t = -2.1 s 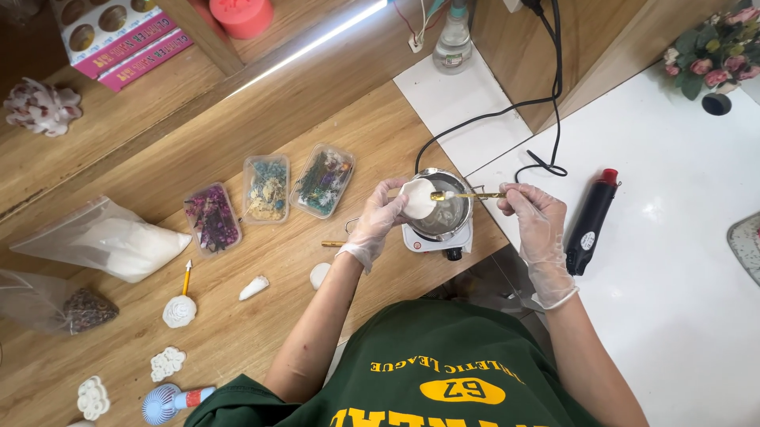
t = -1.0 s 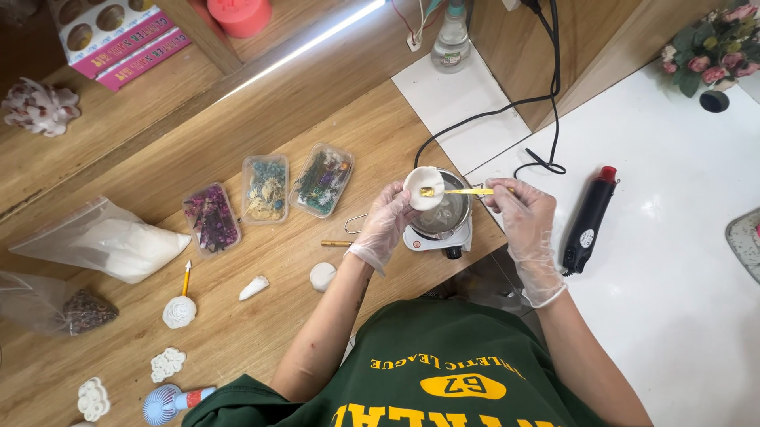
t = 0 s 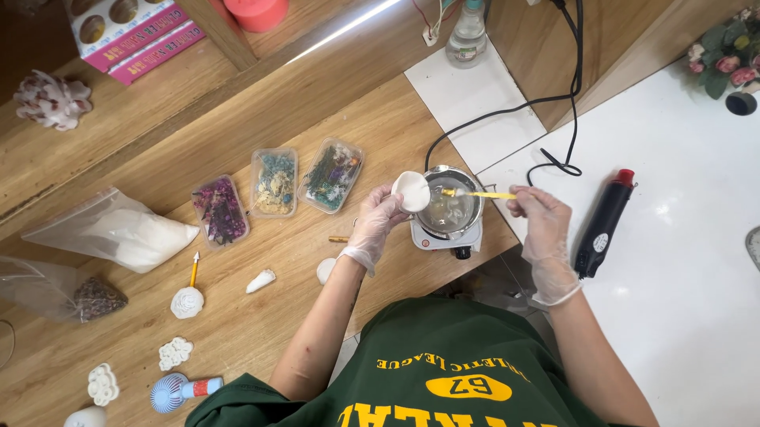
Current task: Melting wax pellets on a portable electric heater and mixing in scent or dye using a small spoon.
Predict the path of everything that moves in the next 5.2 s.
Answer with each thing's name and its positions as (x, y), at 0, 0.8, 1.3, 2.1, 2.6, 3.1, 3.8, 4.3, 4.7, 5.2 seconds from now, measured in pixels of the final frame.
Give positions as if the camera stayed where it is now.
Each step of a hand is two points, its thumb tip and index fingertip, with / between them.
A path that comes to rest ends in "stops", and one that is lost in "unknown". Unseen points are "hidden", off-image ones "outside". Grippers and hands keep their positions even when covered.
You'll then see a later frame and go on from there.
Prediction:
round white wax dish: (411, 191) (427, 190) (426, 190) (425, 188) (414, 184) (405, 191) (445, 177) (442, 174) (433, 173) (427, 181)
small gold spoon: (481, 195) (482, 179) (482, 182) (477, 187) (491, 183) (470, 203) (483, 191) (483, 190) (483, 191) (488, 197)
left hand: (399, 193)/(401, 185) (411, 188)/(416, 185) (410, 188)/(415, 185) (418, 200)/(416, 182) (408, 198)/(406, 182) (385, 186)/(403, 182) (424, 181)/(433, 174) (431, 187)/(427, 172) (427, 189)/(420, 172) (420, 188)/(414, 177)
right hand: (517, 194)/(512, 189) (522, 182)/(516, 176) (521, 180)/(515, 175) (521, 181)/(515, 176) (533, 181)/(527, 176) (503, 201)/(497, 197) (525, 189)/(518, 186) (520, 191)/(514, 186) (523, 194)/(516, 189) (525, 198)/(520, 191)

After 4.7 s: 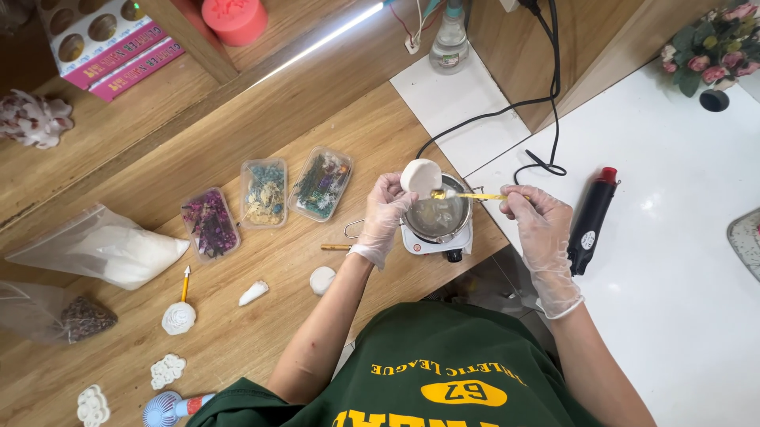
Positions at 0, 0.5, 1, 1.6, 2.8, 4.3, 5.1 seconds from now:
round white wax dish: (420, 179) (415, 188) (397, 195) (415, 192) (401, 193) (414, 186) (413, 192)
small gold spoon: (470, 196) (475, 202) (461, 203) (470, 191) (455, 208) (479, 198) (460, 200)
left hand: (415, 195)/(408, 179) (409, 195)/(403, 184) (388, 197)/(387, 191) (402, 194)/(404, 188) (391, 193)/(391, 189) (402, 191)/(401, 185) (413, 191)/(409, 181)
right hand: (509, 197)/(502, 192) (512, 200)/(506, 194) (494, 204)/(488, 200) (511, 195)/(504, 191) (479, 203)/(473, 201) (514, 197)/(510, 192) (490, 198)/(483, 194)

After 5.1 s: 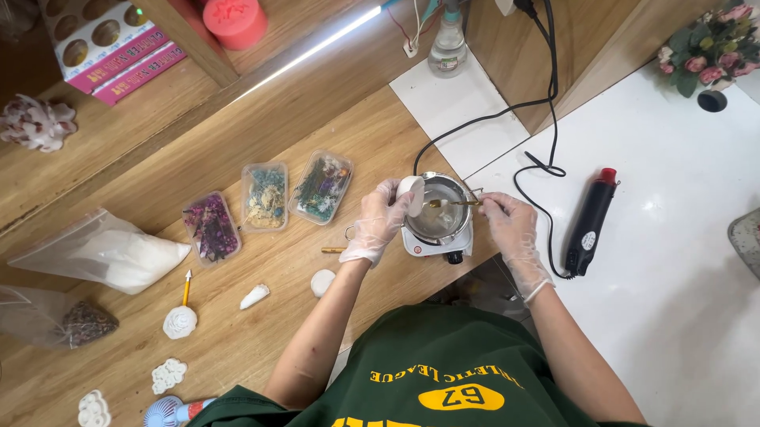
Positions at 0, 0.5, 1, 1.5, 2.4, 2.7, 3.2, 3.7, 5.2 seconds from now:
round white wax dish: (411, 195) (406, 193) (421, 199) (426, 207) (425, 207) (426, 203) (421, 204) (397, 207) (341, 240)
small gold spoon: (458, 203) (476, 196) (460, 189) (458, 193) (469, 190) (470, 187) (467, 192) (455, 211) (459, 208)
left hand: (411, 194)/(407, 184) (393, 189)/(397, 184) (397, 182)/(414, 184) (406, 180)/(422, 192) (406, 183)/(420, 192) (408, 185)/(417, 191) (401, 190)/(409, 192) (381, 204)/(388, 200) (317, 250)/(332, 234)
right hand: (488, 201)/(482, 196) (513, 196)/(507, 192) (500, 186)/(493, 180) (498, 192)/(490, 186) (513, 185)/(507, 179) (507, 187)/(503, 182) (504, 192)/(498, 186) (479, 210)/(475, 205) (425, 268)/(431, 259)

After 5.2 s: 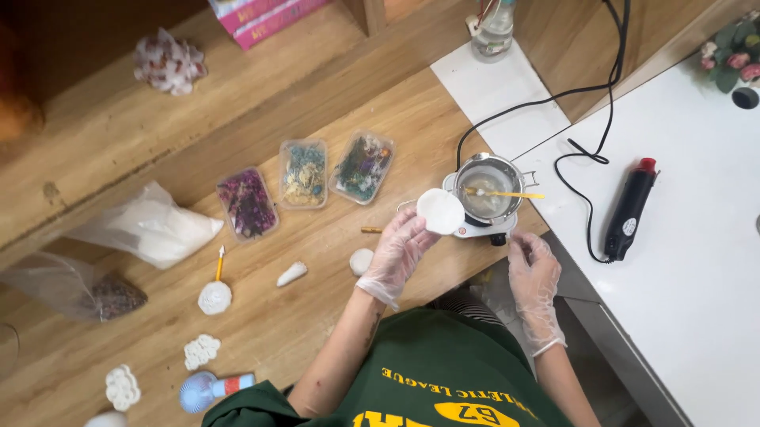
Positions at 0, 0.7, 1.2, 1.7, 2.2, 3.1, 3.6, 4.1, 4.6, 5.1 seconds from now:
round white wax dish: (441, 211) (460, 190) (488, 172) (498, 161) (499, 166) (494, 163) (494, 159) (493, 157) (465, 152) (434, 158)
small gold spoon: (503, 193) (503, 193) (503, 193) (503, 193) (503, 193) (503, 193) (503, 193) (503, 193) (494, 189) (486, 183)
left hand: (421, 220)/(424, 207) (438, 198)/(449, 189) (476, 175)/(477, 162) (487, 168)/(481, 151) (487, 169)/(484, 152) (481, 173)/(476, 154) (483, 168)/(477, 148) (483, 166)/(475, 149) (456, 158)/(451, 148) (423, 165)/(422, 154)
right hand: (512, 242)/(514, 234) (490, 222)/(494, 200) (505, 197)/(505, 191) (518, 184)/(517, 180) (526, 186)/(518, 185) (512, 184)/(514, 180) (509, 181)/(511, 177) (514, 173)/(510, 173) (507, 182)/(503, 179) (496, 175)/(491, 172)

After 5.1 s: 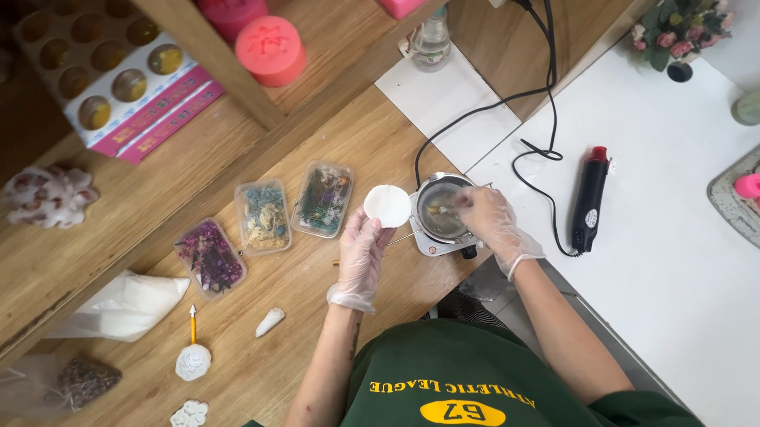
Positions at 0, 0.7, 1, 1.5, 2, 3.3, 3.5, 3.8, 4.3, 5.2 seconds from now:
round white wax dish: (387, 206) (392, 245) (361, 272) (368, 283) (387, 248) (453, 196) (461, 197) (450, 207) (452, 194) (406, 187)
small gold spoon: (451, 208) (470, 222) (475, 224) (482, 224) (477, 226) (500, 196) (502, 194) (490, 192) (495, 186) (481, 206)
left hand: (376, 218)/(376, 201) (368, 256)/(381, 232) (340, 287)/(347, 260) (344, 296)/(353, 273) (365, 260)/(373, 237) (437, 189)/(447, 182) (440, 190)/(452, 181) (432, 185)/(448, 183) (435, 188)/(443, 178) (387, 189)/(392, 179)
right hand: (457, 206)/(452, 202) (504, 209)/(519, 196) (493, 214)/(503, 218) (510, 225)/(504, 217) (501, 222)/(492, 218) (543, 198)/(532, 193) (545, 197)/(533, 190) (531, 193)/(520, 189) (543, 184)/(534, 179) (513, 207)/(505, 202)

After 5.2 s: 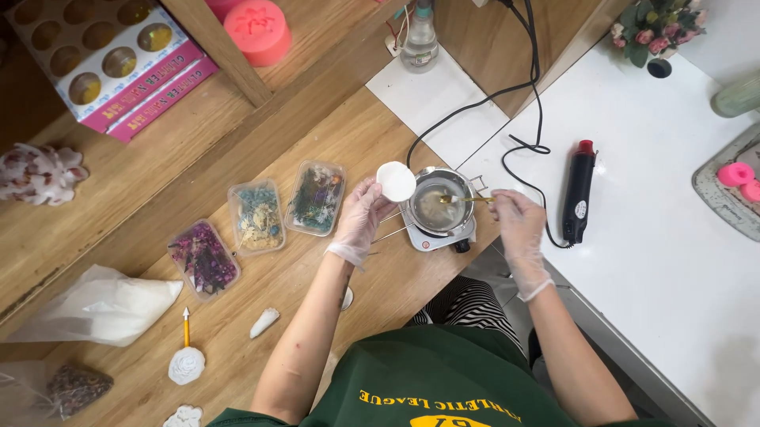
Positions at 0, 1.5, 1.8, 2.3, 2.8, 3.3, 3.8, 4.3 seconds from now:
round white wax dish: (395, 181) (435, 187) (436, 182) (438, 178) (434, 175) (436, 184) (426, 197) (409, 202)
small gold spoon: (469, 198) (470, 197) (471, 194) (469, 193) (473, 190) (484, 188) (487, 191) (465, 200)
left hand: (377, 183)/(382, 175) (419, 192)/(421, 176) (421, 190)/(423, 170) (422, 188)/(426, 172) (422, 187)/(419, 170) (420, 183)/(424, 174) (410, 185)/(414, 183) (393, 193)/(398, 189)
right hand: (500, 199)/(492, 194) (507, 198)/(499, 192) (510, 194)/(500, 191) (511, 190)/(501, 188) (516, 190)/(507, 186) (527, 190)/(516, 188) (523, 192)/(515, 189) (497, 199)/(489, 197)

